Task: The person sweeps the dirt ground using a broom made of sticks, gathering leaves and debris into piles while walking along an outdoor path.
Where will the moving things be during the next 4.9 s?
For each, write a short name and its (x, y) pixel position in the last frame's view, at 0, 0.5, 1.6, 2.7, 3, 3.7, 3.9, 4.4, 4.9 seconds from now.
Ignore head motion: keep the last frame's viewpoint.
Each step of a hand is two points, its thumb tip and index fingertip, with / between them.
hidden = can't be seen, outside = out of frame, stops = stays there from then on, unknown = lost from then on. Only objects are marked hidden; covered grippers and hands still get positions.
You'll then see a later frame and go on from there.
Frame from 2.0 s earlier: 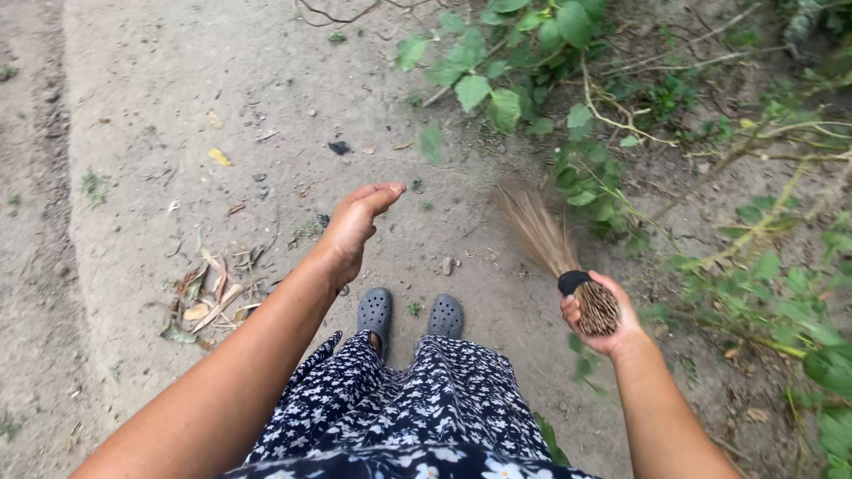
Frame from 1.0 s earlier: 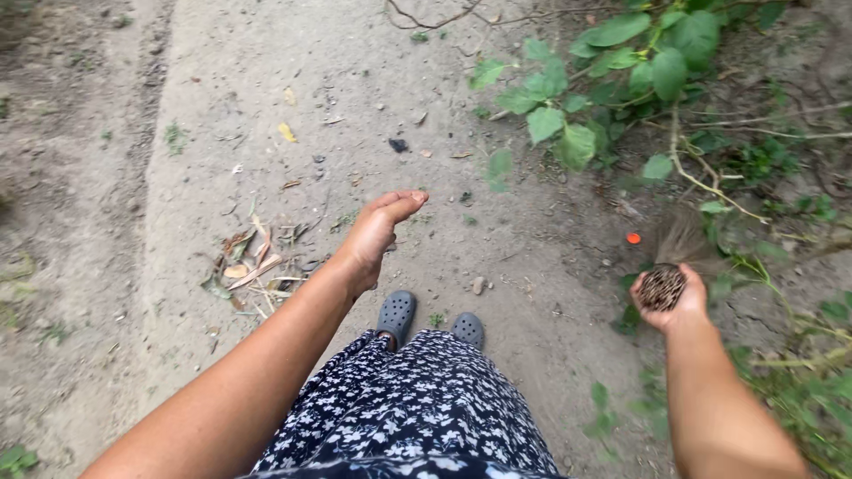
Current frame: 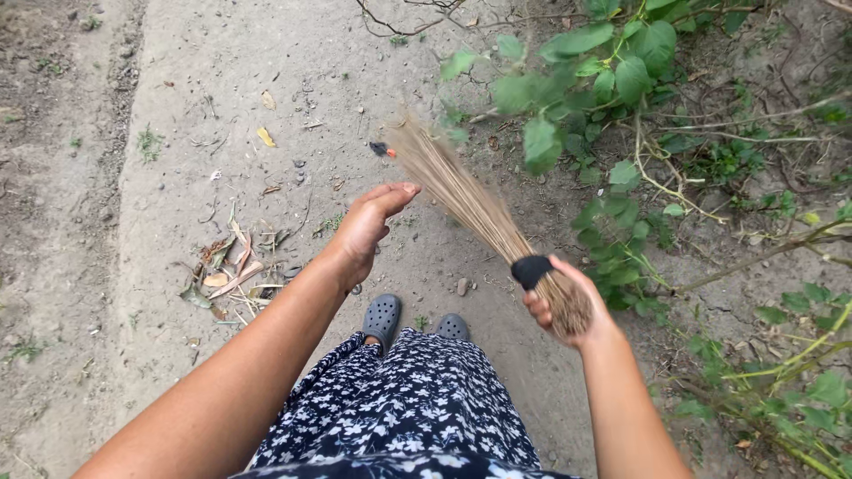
stick broom with black binding: (499, 237) (497, 284) (502, 196) (363, 80) (337, 95) (354, 128) (335, 126) (304, 206) (236, 344)
small red, white and blue wrapper: hidden hidden hidden (309, 284) (309, 284) (309, 284) (309, 284) (302, 280) (276, 201)
left hand: (409, 193)/(419, 188) (400, 206)/(410, 198) (215, 172)/(237, 165) (144, 183)/(163, 180) (250, 245)/(250, 242) (319, 349)/(319, 353) (312, 344)/(312, 345) (264, 370)/(264, 367) (152, 457)/(165, 444)
right hand: (557, 255)/(531, 277) (523, 287)/(505, 302) (510, 174)/(495, 175) (373, 55)/(370, 72) (333, 83)/(338, 112) (345, 91)/(347, 106) (326, 117)/(336, 137) (290, 168)/(290, 179) (230, 313)/(250, 338)

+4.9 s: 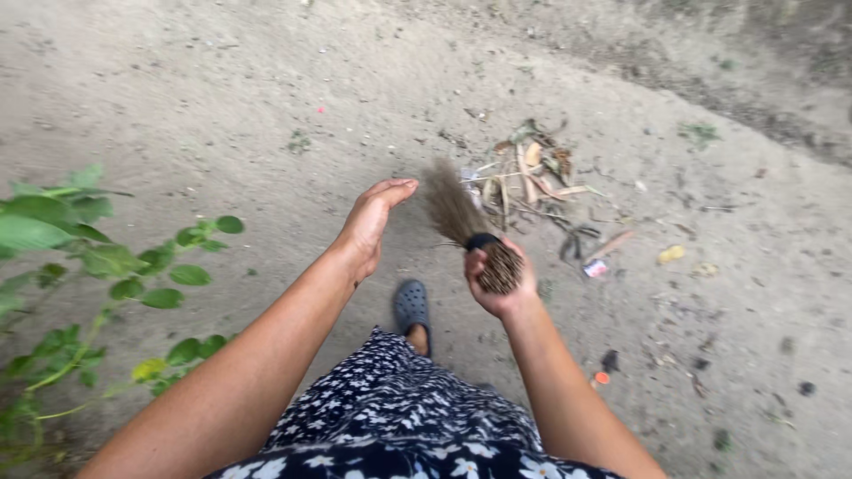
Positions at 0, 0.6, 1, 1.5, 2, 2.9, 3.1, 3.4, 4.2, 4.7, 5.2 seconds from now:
stick broom with black binding: (474, 234) (654, 216) (446, 212) (599, 199) (572, 157) (295, 34) (320, 19) (303, 4) (466, 42) (744, 123) (649, 155)
pile of dry leaves and twigs: (530, 173) (721, 221) (738, 204) (738, 204) (738, 204) (738, 204) (738, 204) (738, 204) (738, 204) (801, 169) (734, 245)
left hand: (413, 189)/(417, 184) (378, 149)/(385, 149) (385, 136)/(388, 138) (414, 110)/(414, 113) (409, 67)/(413, 71) outside outside outside outside outside outside
right hand: (505, 239)/(474, 249) (647, 203)/(623, 198) (481, 208)/(458, 213) (620, 196)/(593, 198) (628, 162)/(610, 149) (318, 26)/(294, 18) (326, 14)/(302, 16) (326, 1)/(301, 3) (500, 46)/(484, 41) (743, 115)/(715, 111) (705, 171)/(687, 163)

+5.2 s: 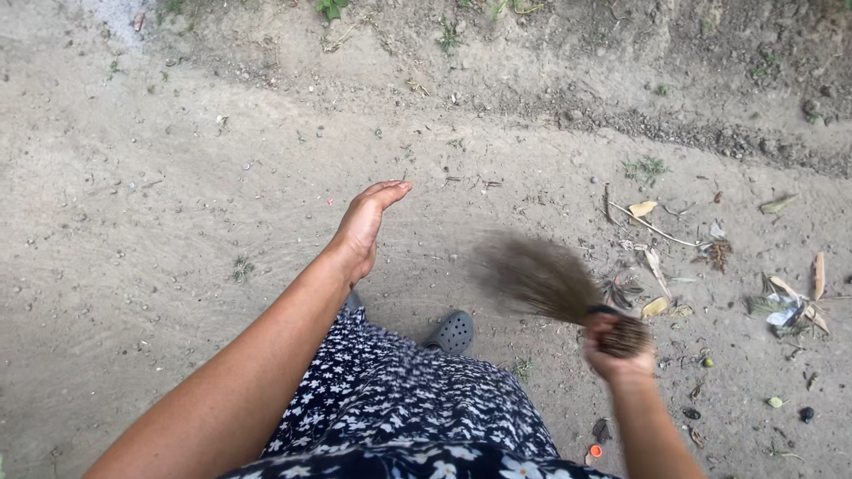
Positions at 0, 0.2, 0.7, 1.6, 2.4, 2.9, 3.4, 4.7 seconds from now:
stick broom with black binding: (575, 299) (666, 315) (318, 191) (407, 122) (600, 183) (642, 108) (487, 32) outside
pile of dry leaves and twigs: (719, 273) (719, 273) (719, 273) (719, 273) (719, 273) (719, 273) (719, 273) outside
left hand: (408, 190)/(408, 184) (392, 191)/(395, 188) (233, 160)/(242, 161) (285, 75)/(295, 83) (500, 26)/(495, 38) (504, 8)/(501, 26) outside outside
right hand: (636, 318)/(614, 312) (680, 309)/(654, 300) (347, 187)/(328, 198) (442, 127)/(423, 124) (641, 203)/(621, 200) (657, 110)/(628, 113) (516, 36)/(509, 36) outside

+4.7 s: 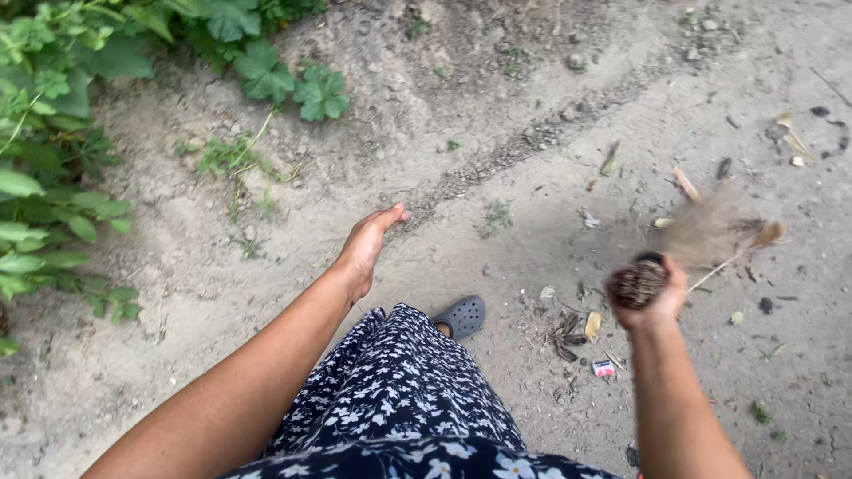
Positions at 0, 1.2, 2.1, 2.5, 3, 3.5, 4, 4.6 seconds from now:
stick broom with black binding: (668, 255) (446, 190) (438, 73) (567, 27) (615, 54) (571, 125) (584, 205) (637, 338)
pile of dry leaves and twigs: (712, 239) (707, 219) stops
left hand: (400, 207)/(411, 218) (426, 156)/(432, 169) (364, 36)/(373, 59) (378, 27)/(385, 50) (411, 17)/(412, 38) (490, 32)/(487, 52) (544, 109)/(539, 132) (684, 326)/(660, 359)
right hand: (669, 255)/(647, 255) (465, 185)/(451, 203) (482, 79)/(467, 93) (595, 36)/(567, 40) (614, 60)/(588, 66) (571, 141)/(544, 144) (589, 211)/(565, 208) (522, 466)/(515, 431)

